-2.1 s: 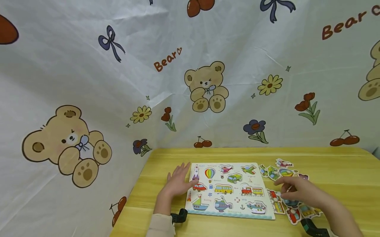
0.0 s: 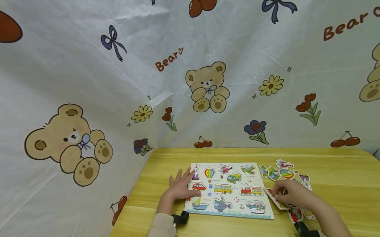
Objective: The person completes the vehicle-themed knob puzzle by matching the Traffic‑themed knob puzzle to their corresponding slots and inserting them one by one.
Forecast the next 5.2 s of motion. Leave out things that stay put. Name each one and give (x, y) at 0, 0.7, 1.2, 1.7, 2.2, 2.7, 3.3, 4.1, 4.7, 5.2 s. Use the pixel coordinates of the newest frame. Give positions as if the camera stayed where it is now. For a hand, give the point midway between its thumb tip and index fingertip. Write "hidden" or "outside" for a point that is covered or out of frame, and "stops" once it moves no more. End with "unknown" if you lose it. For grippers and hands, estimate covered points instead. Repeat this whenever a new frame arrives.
red train puzzle piece: (275, 199) (268, 193) (258, 192) (254, 190) stops
right hand: (278, 199) (272, 195) (262, 192) (258, 191) (253, 192) (252, 193) (253, 193) (284, 180) (299, 196) (296, 199)

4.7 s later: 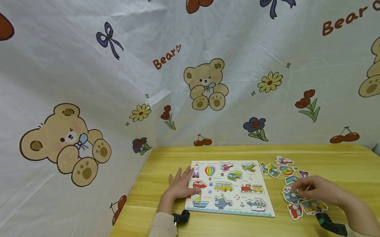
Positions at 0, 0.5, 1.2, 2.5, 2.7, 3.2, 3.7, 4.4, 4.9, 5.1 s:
blue submarine puzzle piece: (292, 195) (291, 195) (290, 195) (272, 189) (265, 188) (250, 189) (237, 200) (225, 203) (221, 202) (220, 202)
right hand: (299, 193) (296, 196) (294, 195) (274, 189) (269, 189) (254, 190) (239, 200) (228, 204) (223, 203) (223, 203)

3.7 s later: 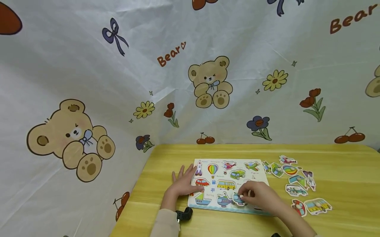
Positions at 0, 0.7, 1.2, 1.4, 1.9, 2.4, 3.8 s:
blue submarine puzzle piece: (240, 199) (228, 201) (224, 200) stops
right hand: (242, 198) (231, 202) (226, 201) (226, 201) (225, 202) (225, 203) (257, 168)

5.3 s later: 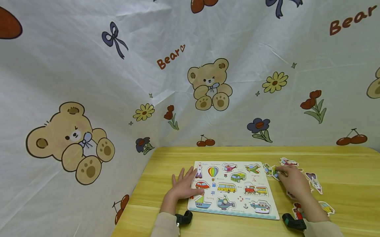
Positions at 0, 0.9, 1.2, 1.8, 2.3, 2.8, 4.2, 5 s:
green vehicle puzzle piece: (277, 172) (275, 174) (275, 173) (271, 173) (261, 175) (253, 176) (237, 176) (237, 176)
right hand: (281, 173) (281, 175) (281, 174) (276, 173) (264, 176) (255, 177) (240, 178) (239, 179)

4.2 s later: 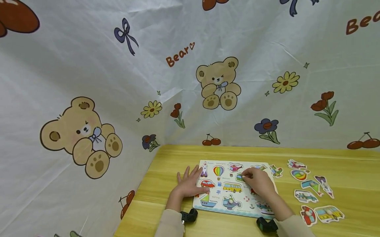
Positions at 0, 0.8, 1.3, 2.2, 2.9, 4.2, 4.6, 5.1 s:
right hand: (246, 178) (245, 179) (245, 179) (276, 161) (301, 163) (304, 174) stops

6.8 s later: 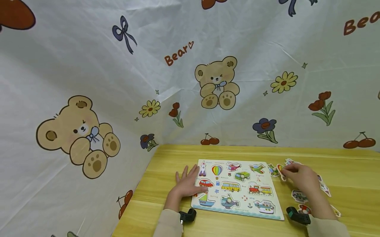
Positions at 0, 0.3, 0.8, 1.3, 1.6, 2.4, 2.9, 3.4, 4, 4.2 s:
rainbow hot-air balloon puzzle piece: (281, 172) (277, 171) (264, 170) (244, 169) (235, 171) (221, 171) (218, 171) stops
right hand: (287, 171) (283, 171) (267, 170) (246, 169) (236, 172) (224, 173) (222, 171) stops

